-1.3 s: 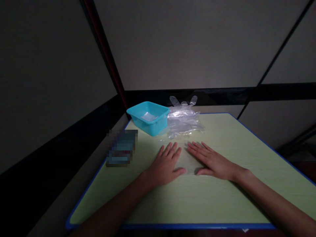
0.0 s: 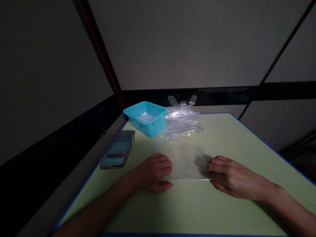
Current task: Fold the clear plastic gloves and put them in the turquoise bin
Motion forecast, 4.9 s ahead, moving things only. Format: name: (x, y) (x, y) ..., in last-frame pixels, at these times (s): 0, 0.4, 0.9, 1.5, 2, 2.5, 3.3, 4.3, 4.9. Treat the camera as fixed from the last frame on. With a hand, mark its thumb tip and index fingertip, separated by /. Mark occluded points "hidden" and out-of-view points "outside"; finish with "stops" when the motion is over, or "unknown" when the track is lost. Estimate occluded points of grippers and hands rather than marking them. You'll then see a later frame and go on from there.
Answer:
clear plastic glove: (188, 163) (187, 163) (187, 159) (189, 158) (194, 180) (183, 170) (181, 167) (183, 173) (183, 172)
left hand: (172, 185)/(172, 175) (173, 183)/(173, 174) (173, 177)/(176, 170) (171, 165)/(175, 167) (174, 157)/(169, 164) (173, 148)/(169, 152) (153, 145)/(154, 147) (163, 157)/(168, 150) (165, 162)/(168, 149)
right hand: (212, 179)/(213, 183) (211, 179)/(211, 181) (210, 167)/(203, 168) (212, 162)/(209, 165) (207, 154)/(211, 158) (203, 166)/(208, 169) (202, 172)/(182, 146) (195, 181)/(187, 149) (192, 182)/(185, 152)

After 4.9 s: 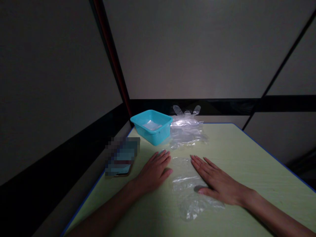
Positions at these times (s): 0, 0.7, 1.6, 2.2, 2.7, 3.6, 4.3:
clear plastic glove: (190, 184) (191, 182) (193, 180) (195, 181) (194, 180) (192, 179) (191, 175)
left hand: (171, 172)/(173, 159) (180, 187)/(188, 178) (170, 175)/(173, 177) (174, 181)/(179, 181) (177, 180)/(179, 183) (177, 179)/(180, 183) (173, 173)/(175, 178)
right hand: (200, 195)/(191, 162) (205, 201)/(192, 166) (217, 186)/(207, 176) (223, 207)/(227, 211) (223, 202)/(230, 212) (218, 191)/(208, 189) (215, 185)/(209, 186)

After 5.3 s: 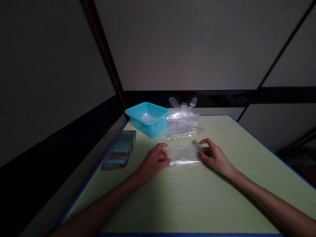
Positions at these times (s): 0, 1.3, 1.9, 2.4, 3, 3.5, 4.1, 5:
clear plastic glove: (184, 155) (185, 155) (184, 155) (186, 155) (180, 162) stops
left hand: (170, 160)/(169, 148) (166, 159)/(169, 151) (179, 184)/(184, 159) (173, 172)/(180, 153) (159, 156)/(166, 142) (186, 204)/(195, 170) unknown
right hand: (199, 153)/(199, 146) (198, 150)/(193, 144) (192, 167)/(187, 147) (201, 148)/(195, 141) (200, 159)/(195, 160) (207, 170)/(201, 178) (206, 172)/(196, 177) (206, 175)/(198, 180)

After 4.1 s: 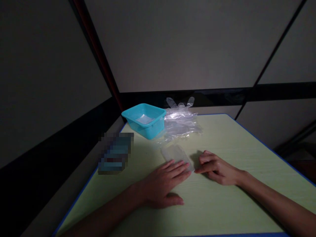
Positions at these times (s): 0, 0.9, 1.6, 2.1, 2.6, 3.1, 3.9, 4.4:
right hand: (205, 172)/(195, 178) (206, 175)/(197, 180) (206, 177)/(194, 178) (199, 171)/(203, 175) (198, 173)/(200, 177) (199, 175)/(192, 175) (189, 158)/(195, 163) (186, 150)/(188, 150)

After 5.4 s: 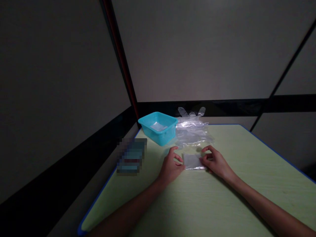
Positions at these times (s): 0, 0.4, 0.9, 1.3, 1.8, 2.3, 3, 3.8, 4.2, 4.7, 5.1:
clear plastic glove: (194, 162) (193, 162) (190, 162) (191, 163) (191, 164) (191, 164) (195, 163) (195, 162) (198, 167) (196, 162) (198, 161)
left hand: (184, 167)/(179, 149) (184, 167)/(179, 148) (184, 166)/(179, 150) (188, 169)/(193, 157) (200, 184)/(194, 160) (201, 188)/(192, 160) (194, 183)/(191, 156) (188, 171)/(191, 163) (194, 165)/(191, 168) (194, 163)/(192, 165) (197, 167)/(194, 169)
right hand: (200, 158)/(203, 153) (203, 158)/(202, 155) (189, 182)/(186, 158) (189, 181)/(188, 157) (190, 185)/(188, 158) (190, 183)/(188, 158) (201, 175)/(196, 166) (206, 166)/(202, 168) (203, 156)/(206, 158) (199, 163)/(201, 149) (201, 158)/(201, 155)

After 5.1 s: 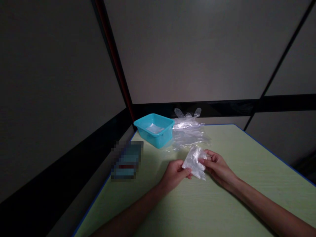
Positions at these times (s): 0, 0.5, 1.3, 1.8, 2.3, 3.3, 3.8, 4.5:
clear plastic glove: (196, 163) (196, 163) (190, 170) (195, 162) (201, 157) (206, 140) (196, 145) (188, 144)
turquoise plastic bin: (155, 130) (155, 130) (155, 130) (155, 130) (155, 130) (177, 146) (185, 151) (187, 155)
left hand: (195, 169)/(193, 171) (182, 155)/(191, 164) (181, 158)/(189, 158) (191, 168)/(194, 169) (150, 131)/(147, 136) (168, 154)/(167, 147) (174, 160)/(173, 154) (174, 165)/(174, 159)
right hand: (199, 159)/(199, 156) (201, 165)/(198, 165) (197, 164)/(189, 158) (202, 157)/(197, 149) (206, 153)/(201, 148) (212, 135)/(206, 126) (197, 137)/(192, 129) (189, 134)/(183, 126)

